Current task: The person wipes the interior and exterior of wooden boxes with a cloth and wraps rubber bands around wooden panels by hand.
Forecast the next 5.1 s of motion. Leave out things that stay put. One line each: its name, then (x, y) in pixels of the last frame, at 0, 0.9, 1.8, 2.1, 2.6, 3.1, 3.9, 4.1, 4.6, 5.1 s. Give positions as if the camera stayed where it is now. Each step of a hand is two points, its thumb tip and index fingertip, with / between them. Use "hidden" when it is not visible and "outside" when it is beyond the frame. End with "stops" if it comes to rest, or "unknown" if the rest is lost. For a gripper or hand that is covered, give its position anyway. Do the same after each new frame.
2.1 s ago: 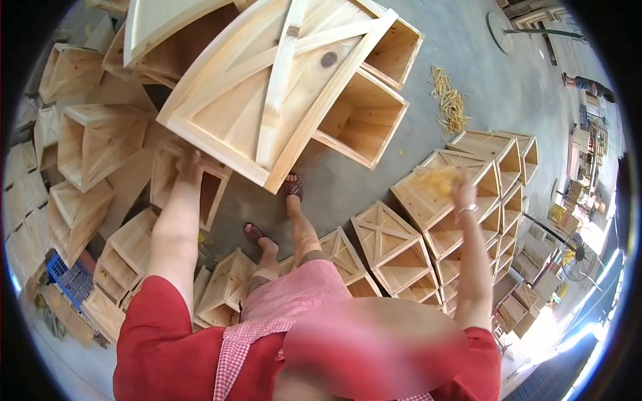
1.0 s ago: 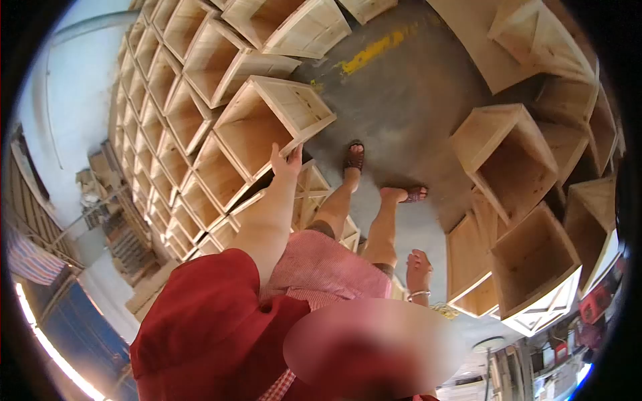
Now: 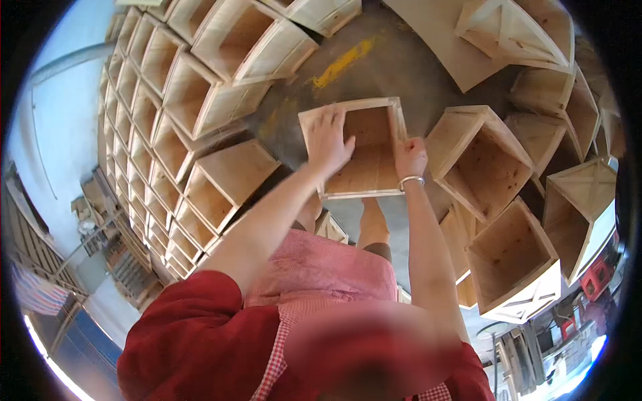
wooden box with cross braces: (356, 148) (360, 146) (365, 146) (343, 151) (247, 181) (206, 186) (285, 175) (321, 188) (485, 179) (517, 189)
bunch of yellow rubber bands: hidden (380, 141) (341, 250) (391, 251) (386, 295) outside hidden hidden hidden hidden
left hand: (352, 133)/(342, 110) (362, 115)/(363, 116) (414, 178)/(397, 169) (306, 167)/(315, 147) (76, 201)/(102, 162) (25, 202)/(40, 154) (57, 121)/(99, 81) (61, 110)/(135, 59) (576, 157)/(569, 151) unknown
right hand: (400, 144)/(407, 146) (383, 164)/(381, 164) (320, 245)/(331, 239) (379, 249)/(398, 249) (378, 304)/(371, 299) outside (390, 389)/(395, 390) (386, 393)/(392, 390) (459, 281)/(440, 284) (485, 281)/(469, 284)

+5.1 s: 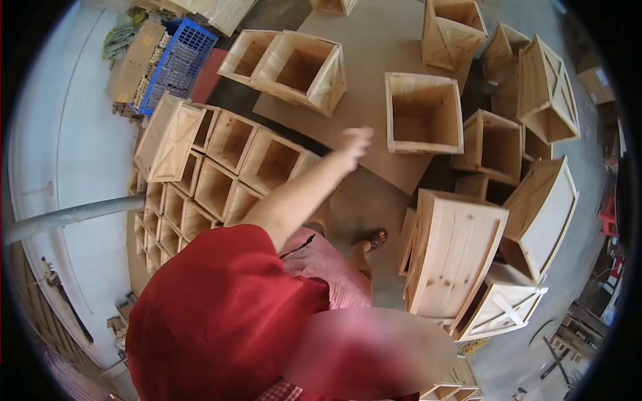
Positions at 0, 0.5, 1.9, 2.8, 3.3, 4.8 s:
wooden box with cross braces: (301, 72) (307, 74) (342, 128) (327, 118) (282, 97) (364, 163)
bunch of yellow rubber bands: hidden (339, 114) (342, 96) (364, 196) (394, 197) (378, 310)
left hand: (370, 135)/(366, 135) (303, 93)/(301, 95) (334, 83)/(338, 84) (361, 110)/(359, 109) (248, 95)/(254, 87) (216, 178)/(235, 152)
right hand: (442, 320)/(435, 326) (344, 116)/(349, 119) (341, 107)/(339, 115) (352, 202)/(349, 197) (379, 187)/(377, 190) (349, 291)/(359, 289)

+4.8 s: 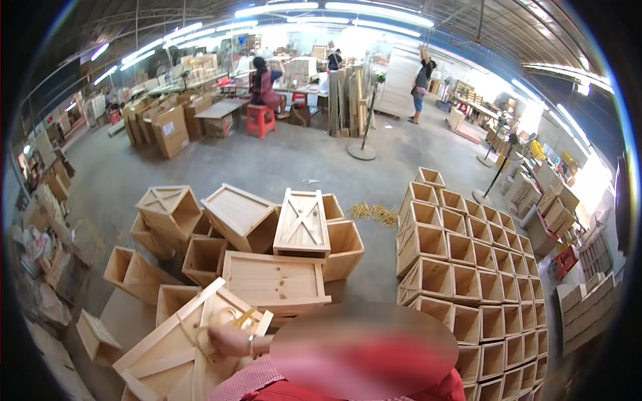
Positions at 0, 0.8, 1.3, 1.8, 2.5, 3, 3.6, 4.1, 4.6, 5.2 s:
wooden box with cross braces: (191, 346) (205, 340) (149, 309) (168, 308) (169, 315) stops
wooden box with cross braces: outside outside outside outside outside outside outside (283, 377) (299, 375) (298, 368)
bunch of yellow rubber bands: (229, 326) (292, 329) (320, 328) (327, 362) hidden hidden hidden hidden hidden hidden
left hand: (163, 398)/(158, 391) outside/(150, 400) (123, 342)/(126, 337) (144, 336)/(152, 334) outside outside outside (252, 382)/(237, 383) (265, 379)/(264, 382) (271, 385)/(266, 383)
right hand: (215, 342)/(215, 337) (313, 190)/(316, 189) (322, 307)/(326, 305) (327, 351)/(334, 337) (367, 257)/(371, 255) (273, 373)/(277, 370) (238, 391)/(238, 387) (273, 360)/(269, 356) (262, 357)/(264, 356) (279, 389)/(279, 387)

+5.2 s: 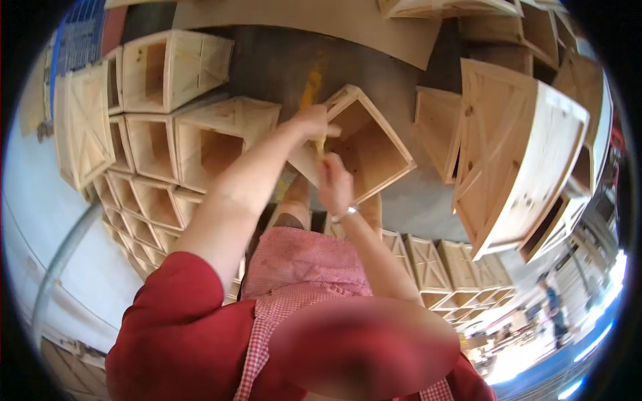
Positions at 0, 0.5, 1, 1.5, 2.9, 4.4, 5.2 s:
wooden box with cross braces: (356, 145) (357, 152) (339, 148) (337, 248) (342, 260) (409, 112) (409, 112)
wooden box with cross braces: (221, 142) (221, 142) (221, 142) hidden hidden (226, 155) (275, 180)
bunch of yellow rubber bands: (321, 148) (356, 230) (385, 256) (424, 242) (463, 291) hidden hidden
left hand: (324, 128)/(325, 113) (366, 141)/(356, 129) (352, 179)/(351, 168) (305, 306)/(304, 275) (312, 319)/(310, 286) (232, 179)/(246, 167) (282, 149)/(277, 129)
right hand: (322, 170)/(324, 166) (353, 237)/(356, 232) (393, 255)/(391, 252) (423, 247)/(417, 247) (455, 294)/(451, 293) (327, 211)/(328, 206) (313, 162)/(320, 162)

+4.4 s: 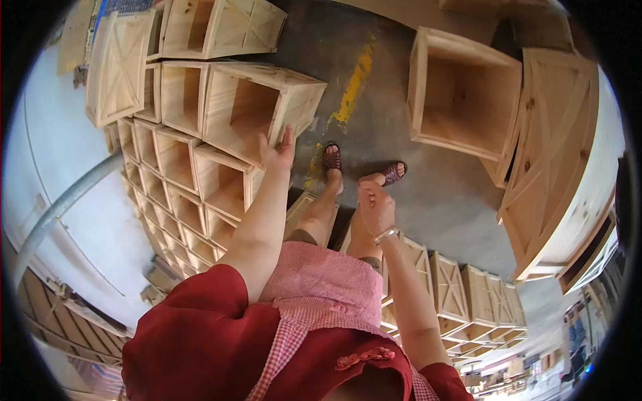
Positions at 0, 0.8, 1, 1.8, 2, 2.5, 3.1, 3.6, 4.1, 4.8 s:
wooden box with cross braces: (259, 112) (313, 144) (315, 142) (317, 142) (316, 131) (280, 148) (229, 297) (190, 303) (250, 271) (383, 196)
bunch of yellow rubber bands: hidden hidden hidden hidden (321, 232) (399, 277) (489, 303) (252, 377) hidden hidden
left hand: (260, 140)/(278, 131) (323, 109)/(321, 87) (322, 105)/(324, 95) (364, 150)/(341, 133) (383, 144)/(365, 134) (217, 205)/(224, 176) (113, 341)/(109, 317) (113, 361)/(105, 337) (121, 319)/(116, 287) (124, 320)/(163, 250)
right hand: (362, 191)/(365, 185) (356, 129)/(364, 131) (344, 105)/(350, 111) (240, 251)/(241, 248) (314, 245)/(316, 246) (414, 267)/(430, 252) (508, 310)/(506, 302) (232, 370)/(247, 364) (552, 320)/(555, 317) (447, 319)/(446, 316)

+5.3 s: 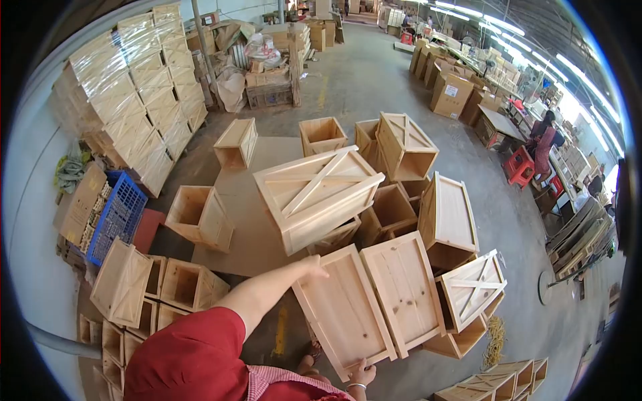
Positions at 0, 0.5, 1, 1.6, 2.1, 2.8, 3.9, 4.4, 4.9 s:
wooden box with cross braces: hidden hidden hidden hidden hidden (198, 388) (222, 367) (228, 372) (221, 371)
bunch of yellow rubber bands: hidden (373, 378) hidden hidden hidden (206, 360) (210, 358) (225, 367) (242, 380)
left hand: (326, 277)/(318, 259) (143, 365)/(218, 381) unknown
right hand: (362, 359)/(365, 366) (368, 377)/(376, 379) (348, 397)/(357, 397) (325, 400)/(336, 396) (287, 374)/(285, 374) (208, 377)/(211, 370) (214, 358)/(219, 357) (230, 369)/(232, 367) (246, 382)/(248, 376)

